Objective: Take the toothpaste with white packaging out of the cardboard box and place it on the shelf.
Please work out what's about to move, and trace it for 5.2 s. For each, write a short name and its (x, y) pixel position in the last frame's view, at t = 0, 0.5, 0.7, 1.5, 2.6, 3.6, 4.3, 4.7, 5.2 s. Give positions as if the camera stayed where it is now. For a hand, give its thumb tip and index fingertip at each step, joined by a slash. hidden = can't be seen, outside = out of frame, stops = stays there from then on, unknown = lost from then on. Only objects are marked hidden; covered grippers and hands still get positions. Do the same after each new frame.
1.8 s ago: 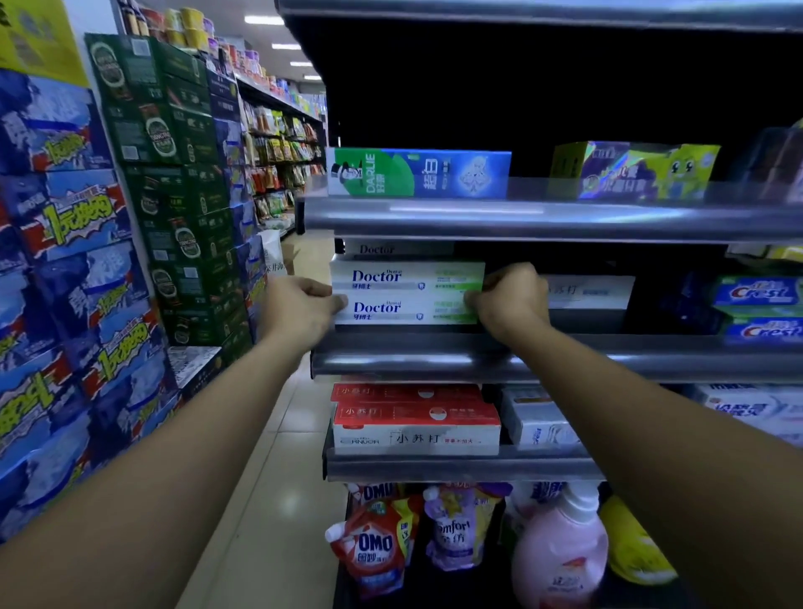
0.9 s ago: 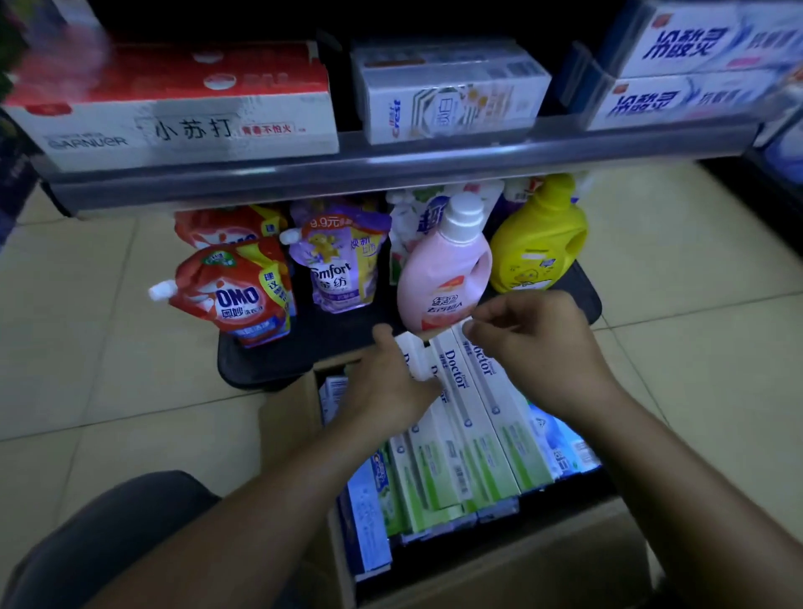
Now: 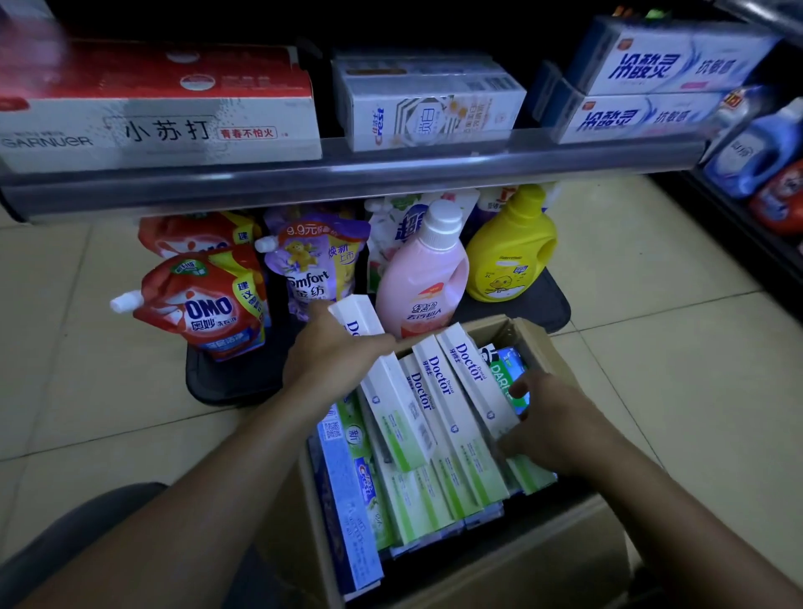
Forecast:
white Doctor toothpaste box: (383, 383) (350, 341) (289, 314) hidden hidden hidden outside hidden hidden
white Doctor toothpaste box: (491, 399) (519, 311) (483, 284) outside outside outside outside stops
left hand: (395, 337)/(352, 313) (382, 285)/(364, 276) (322, 235)/(327, 236) unknown
right hand: (491, 447)/(510, 392) (555, 323)/(516, 327) (551, 294)/(484, 301) outside unknown

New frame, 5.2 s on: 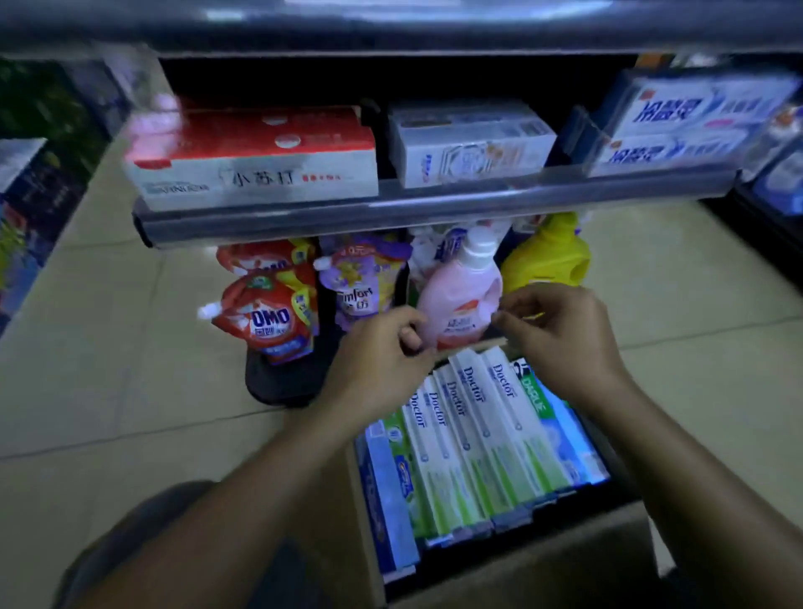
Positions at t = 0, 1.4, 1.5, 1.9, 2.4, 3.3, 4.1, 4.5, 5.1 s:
white Doctor toothpaste box: (492, 424) (425, 332) (423, 323) (385, 306) (191, 258) outside outside outside outside
white Doctor toothpaste box: (526, 421) (523, 398) (536, 394) (574, 286) (409, 53) outside hidden hidden hidden
left hand: (433, 348)/(428, 331) (389, 301)/(382, 286) (385, 288)/(378, 279) (358, 244)/(362, 216) (185, 127)/(256, 75) outside outside outside outside
right hand: (491, 315)/(495, 312) (530, 444)/(550, 426) (547, 408)/(556, 412) (636, 317)/(589, 298) (516, 122)/(507, 73) outside outside outside outside

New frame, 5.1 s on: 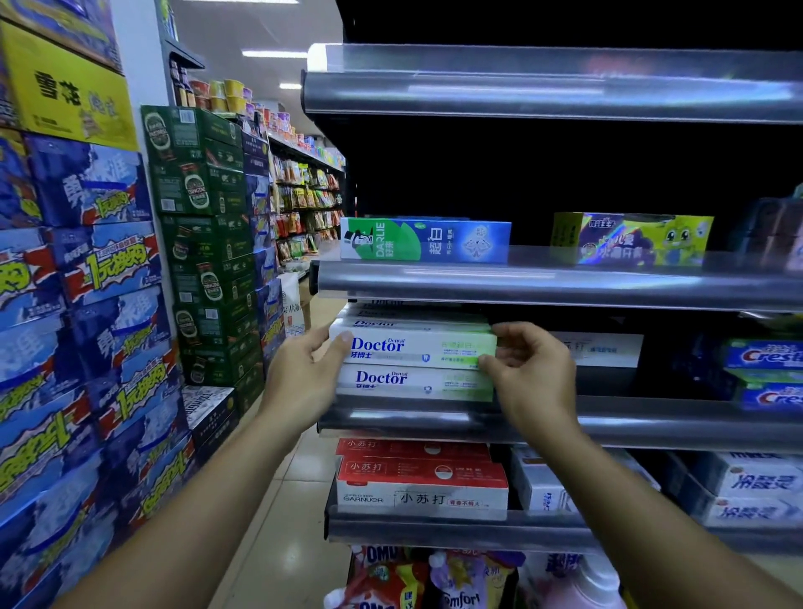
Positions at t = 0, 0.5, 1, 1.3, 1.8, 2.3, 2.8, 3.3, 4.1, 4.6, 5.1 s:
white Doctor toothpaste box: (414, 382) (409, 376) (409, 362) stops
white Doctor toothpaste box: outside outside outside outside outside outside outside outside outside outside (422, 571)
white Doctor toothpaste box: outside outside outside outside outside outside outside outside outside outside (511, 431)
left hand: (344, 327)/(343, 327) (352, 357)/(355, 339) (357, 342)/(355, 334) (344, 359)/(320, 331) outside outside outside outside/(490, 606) (476, 592)/(470, 564) (515, 606)/(518, 557) (381, 493)/(401, 425)
right hand: (479, 356)/(490, 334) (466, 365)/(478, 347) (457, 352)/(481, 342) (494, 365)/(506, 348) outside outside outside outside outside outside (571, 463)/(583, 416)

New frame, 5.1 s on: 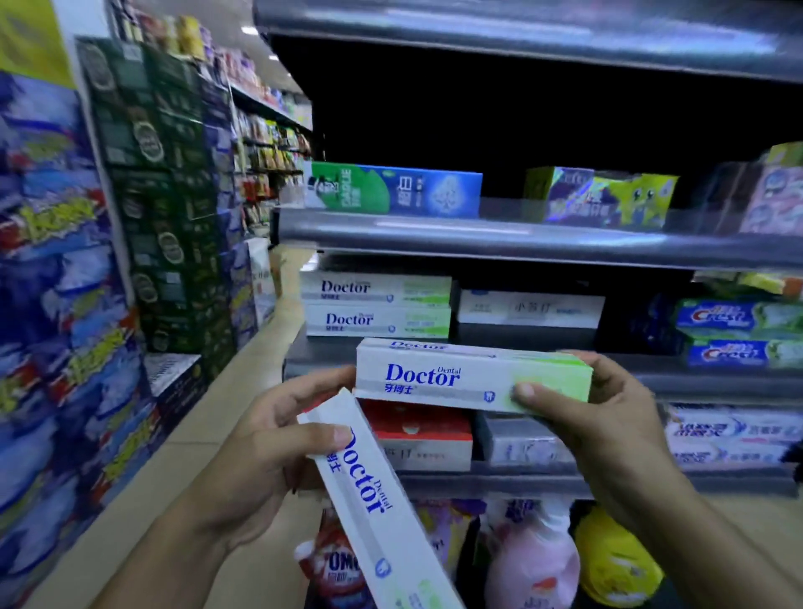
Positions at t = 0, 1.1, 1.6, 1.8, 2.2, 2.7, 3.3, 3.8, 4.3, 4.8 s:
white Doctor toothpaste box: (383, 509) (344, 405) (369, 325) (377, 298) (377, 297) (377, 294) stops
white Doctor toothpaste box: (473, 377) (382, 329) (375, 332) (375, 332) (375, 332) (376, 328) (380, 341) stops
left hand: (344, 440)/(365, 376) (297, 351)/(297, 319) (300, 311)/(290, 295) (317, 288)/(295, 270) (322, 290)/(296, 272) (333, 312)/(333, 300) (315, 382)/(295, 364) outside outside outside
right hand: (529, 405)/(543, 365) (431, 323)/(450, 298) (436, 358)/(447, 343) (440, 327)/(450, 306) (436, 320)/(436, 302) (429, 314)/(433, 305) (484, 402)/(495, 368) outside/(565, 607) outside outside

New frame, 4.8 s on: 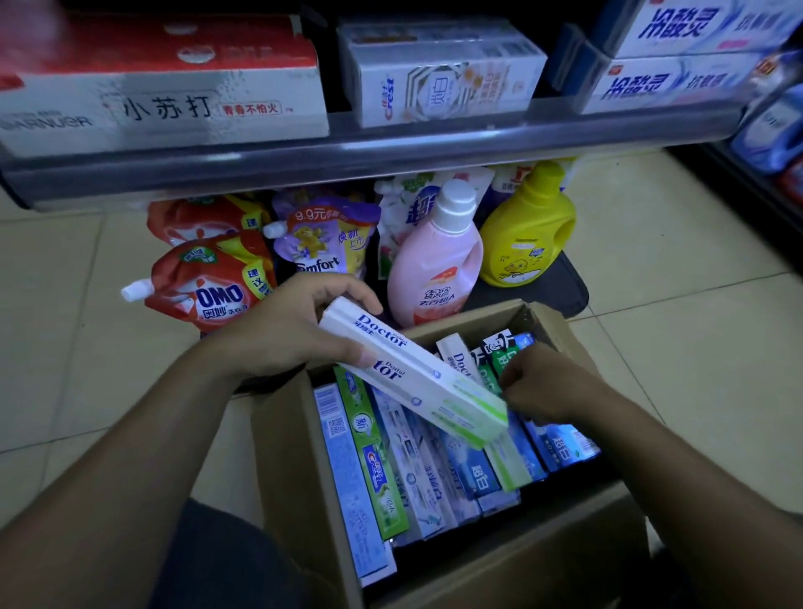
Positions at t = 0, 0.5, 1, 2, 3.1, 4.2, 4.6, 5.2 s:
white Doctor toothpaste box: (414, 370) (328, 344) (254, 366) hidden hidden outside outside outside
white Doctor toothpaste box: (487, 417) (502, 388) (506, 230) hidden hidden hidden outside outside
left hand: (373, 360)/(378, 314) (327, 288)/(317, 275) (283, 253)/(316, 174) unknown
right hand: (502, 401)/(521, 406) (504, 384)/(521, 397) (574, 255)/(524, 204) unknown

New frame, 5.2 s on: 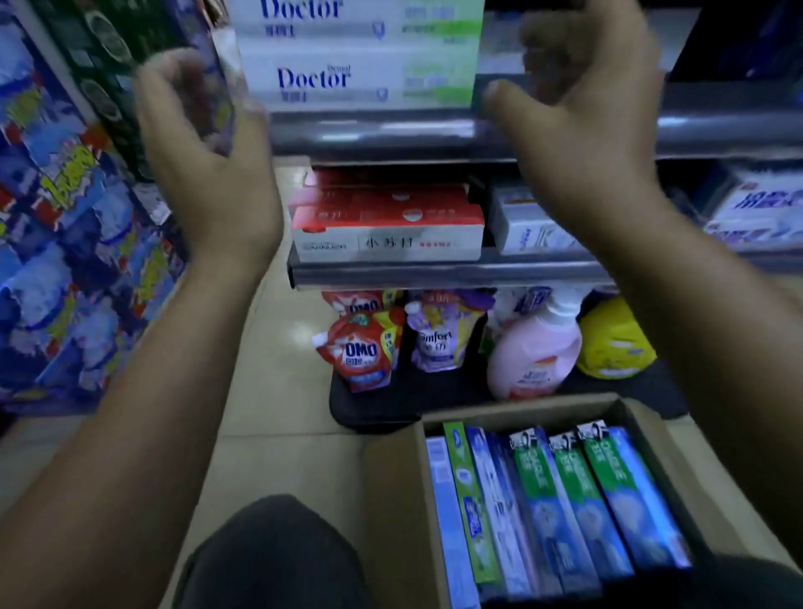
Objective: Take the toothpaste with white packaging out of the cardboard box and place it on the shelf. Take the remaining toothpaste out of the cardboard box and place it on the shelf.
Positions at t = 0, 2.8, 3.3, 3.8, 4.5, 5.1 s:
green and blue Crest toothpaste box: (472, 505) outside outside hidden hidden hidden
light blue toothpaste box: (448, 524) (448, 524) (448, 524) (448, 524) (450, 507) (520, 527)
left hand: (251, 111)/(213, 79) outside outside (495, 419)/(485, 389) (466, 532)/(421, 475) (515, 496)/(510, 519)
right hand: (498, 77)/(533, 21) outside outside (663, 355)/(663, 326) (708, 577)/(685, 528) (550, 584)/(520, 510)

